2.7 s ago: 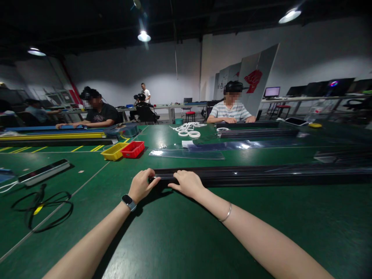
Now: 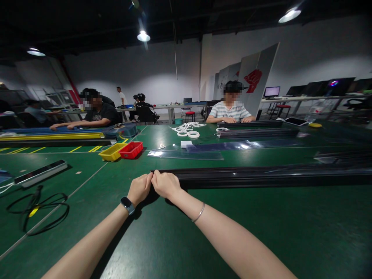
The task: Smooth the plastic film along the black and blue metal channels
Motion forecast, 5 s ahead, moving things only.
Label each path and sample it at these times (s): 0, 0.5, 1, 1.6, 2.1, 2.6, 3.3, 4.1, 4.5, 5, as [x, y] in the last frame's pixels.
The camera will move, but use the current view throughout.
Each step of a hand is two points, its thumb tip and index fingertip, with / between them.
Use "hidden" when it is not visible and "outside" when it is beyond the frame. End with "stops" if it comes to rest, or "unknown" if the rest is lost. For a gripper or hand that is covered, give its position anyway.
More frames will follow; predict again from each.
left hand: [151, 177]/[153, 181] [152, 177]/[152, 182] [152, 177]/[154, 180] [152, 177]/[153, 182] [154, 177]/[152, 183] [157, 180]/[157, 181] [167, 178]/[164, 182] stops
right hand: [154, 176]/[158, 178] [154, 177]/[158, 178] [155, 177]/[159, 179] [155, 176]/[159, 178] [157, 176]/[161, 177] [160, 175]/[164, 179] [168, 173]/[173, 180] stops

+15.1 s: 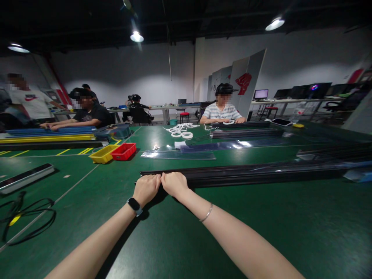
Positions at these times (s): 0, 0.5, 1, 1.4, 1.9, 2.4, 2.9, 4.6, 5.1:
right hand: [163, 174]/[168, 181] [164, 174]/[168, 181] [165, 171]/[168, 180] [165, 172]/[168, 180] [165, 172]/[167, 180] [165, 172]/[167, 180] [164, 173]/[167, 180] [174, 178]/[176, 177] [180, 176]/[180, 176]

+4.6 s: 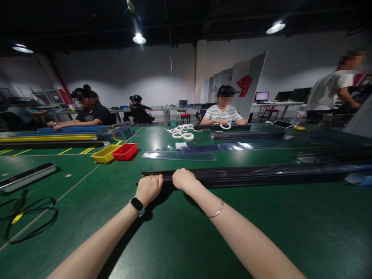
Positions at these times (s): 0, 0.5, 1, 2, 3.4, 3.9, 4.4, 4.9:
left hand: [163, 178]/[159, 183] [163, 179]/[159, 182] [163, 178]/[159, 182] [163, 179]/[160, 183] [176, 175]/[172, 181] stops

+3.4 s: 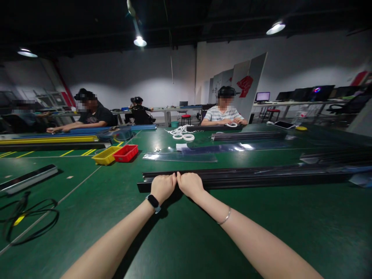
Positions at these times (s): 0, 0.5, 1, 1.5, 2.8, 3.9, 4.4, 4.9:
left hand: [175, 177]/[171, 183] [175, 177]/[171, 182] [175, 177]/[172, 182] [175, 177]/[171, 183] [173, 177]/[169, 183] [168, 177]/[164, 183] stops

